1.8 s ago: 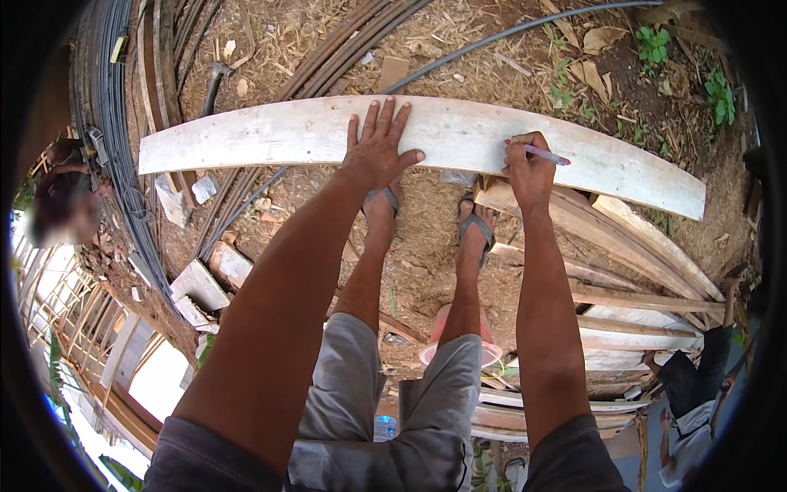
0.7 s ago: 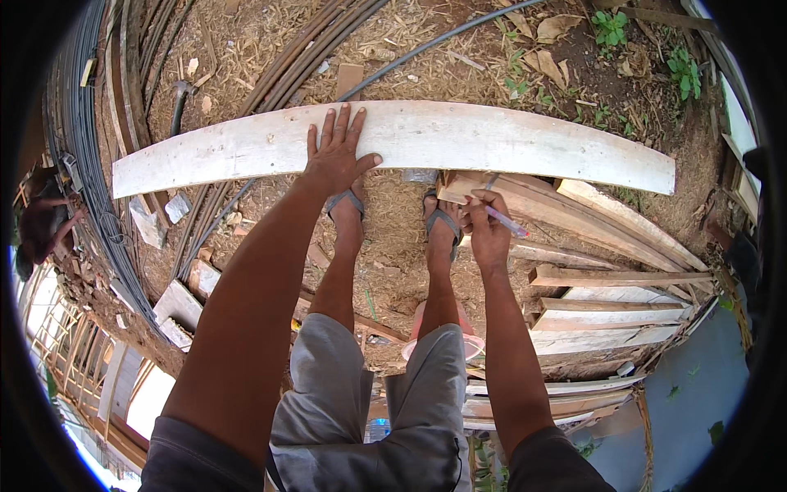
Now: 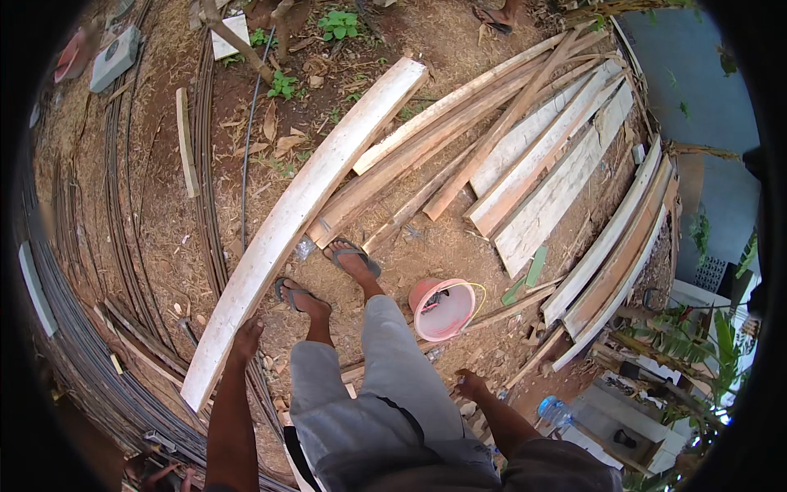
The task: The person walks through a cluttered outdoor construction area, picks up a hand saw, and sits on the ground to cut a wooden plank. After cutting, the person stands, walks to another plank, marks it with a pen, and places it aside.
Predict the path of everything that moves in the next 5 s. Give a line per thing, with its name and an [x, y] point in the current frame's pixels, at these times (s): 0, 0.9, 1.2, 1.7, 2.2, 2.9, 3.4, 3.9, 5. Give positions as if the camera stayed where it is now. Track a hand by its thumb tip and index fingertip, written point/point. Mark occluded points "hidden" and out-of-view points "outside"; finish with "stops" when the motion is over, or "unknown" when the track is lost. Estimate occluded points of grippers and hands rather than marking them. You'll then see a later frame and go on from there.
pink and blue pen: hidden hidden hidden hidden hidden hidden [629, 279] hidden [641, 114]
left hand: [260, 323]/[258, 318] [390, 309]/[378, 296] [401, 300]/[393, 287] [510, 190]/[496, 183] [502, 248]/[484, 234] [563, 254]/[550, 245] [626, 180]/[614, 174] [619, 167]/[609, 164] [651, 106]/[641, 106]
right hand: [453, 385]/[455, 378] [460, 387]/[465, 377] [460, 400]/[458, 395] [473, 386]/[475, 380] [492, 364]/[488, 361] [603, 305]/[594, 307] [634, 275]/[624, 278] [630, 239]/[628, 239] [642, 116]/[638, 117]

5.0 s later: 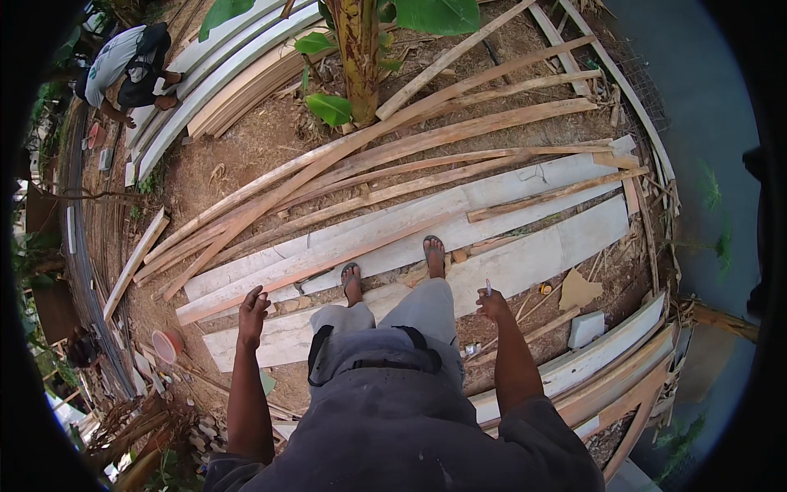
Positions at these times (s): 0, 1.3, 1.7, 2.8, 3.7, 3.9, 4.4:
pink and blue pen: [488, 288] [502, 214] hidden hidden hidden hidden hidden
long whitish plank with reddish edge: [322, 250] [322, 250] [322, 250] [265, 238] [244, 263] [228, 272] [181, 293]
left hand: [261, 296]/[260, 288] [389, 388]/[388, 386] [328, 333]/[331, 330] [224, 311]/[241, 292] [185, 297]/[203, 292] [175, 299]/[192, 297] [132, 321]/[139, 311]
right hand: [479, 294]/[477, 292] [496, 215]/[504, 226] [515, 209]/[525, 215] [280, 190]/[314, 198] [193, 205]/[209, 207] [182, 212]/[196, 214] [170, 223]/[183, 222]

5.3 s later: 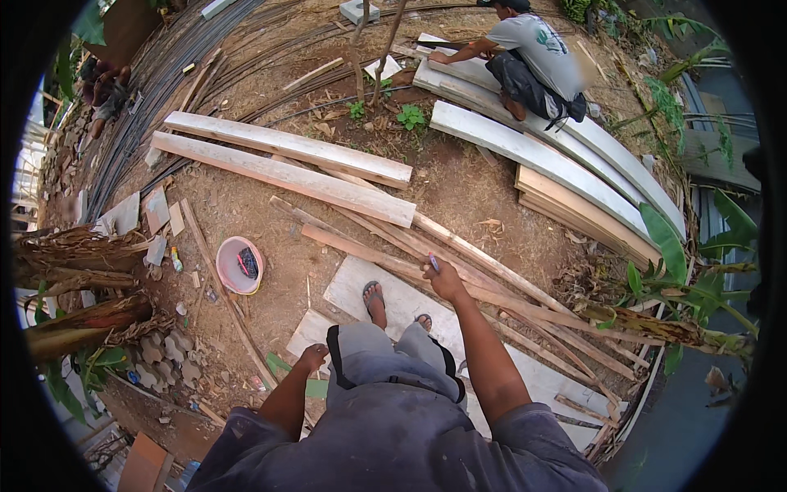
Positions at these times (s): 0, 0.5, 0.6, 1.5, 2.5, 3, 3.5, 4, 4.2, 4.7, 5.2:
pink and blue pen: [434, 263] [484, 370] [487, 373] [492, 291] [433, 227] [438, 256] [469, 257] [498, 258] [509, 259] [460, 146] [463, 281]
long whitish plank with reddish edge: [280, 173] [280, 173] [280, 173] [280, 173] [301, 194] [297, 224] [310, 214] [309, 208] [319, 184] [333, 121] [310, 121]
left hand: [329, 347]/[328, 348] [350, 370]/[348, 379] [345, 364]/[341, 368] [299, 332]/[300, 333] [324, 313]/[326, 317] [271, 209]/[289, 202] [347, 251]/[365, 246] [346, 241]/[368, 232] [324, 197]/[345, 191] [318, 233]/[317, 237] [333, 304]/[331, 309]
right hand: [426, 270]/[424, 263] [474, 376]/[471, 371] [477, 378]/[475, 372] [481, 298]/[481, 293] [424, 228]/[424, 233] [428, 248]/[426, 256] [512, 300]/[515, 301] [516, 299]/[520, 292] [492, 262]/[498, 255] [448, 145]/[447, 148] [455, 285]/[455, 285]

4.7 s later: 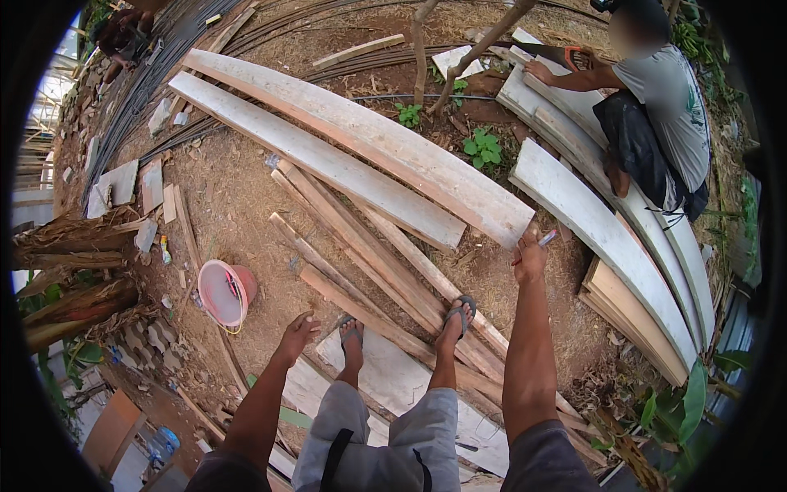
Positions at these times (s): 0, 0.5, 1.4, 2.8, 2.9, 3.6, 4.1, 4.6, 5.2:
pink and blue pen: [546, 239] [479, 399] [399, 488] outside outside [463, 483] [466, 393] [467, 384] [476, 402]
long whitish plank with reddish edge: [369, 133] [342, 123] stops
left hand: [310, 320]/[311, 314] [317, 397]/[316, 392] [308, 363]/[311, 352] [492, 463]/[491, 449] [490, 467]/[488, 454] [383, 428]/[380, 415] [418, 358]/[434, 341] [423, 356]/[439, 346] [422, 375]/[431, 357]
right hand: [530, 232]/[526, 231] [469, 403]/[469, 398] [387, 490]/[380, 489] outside outside [462, 482]/[453, 478] [470, 399]/[471, 394] [471, 390]/[473, 385] [477, 407]/[479, 402]

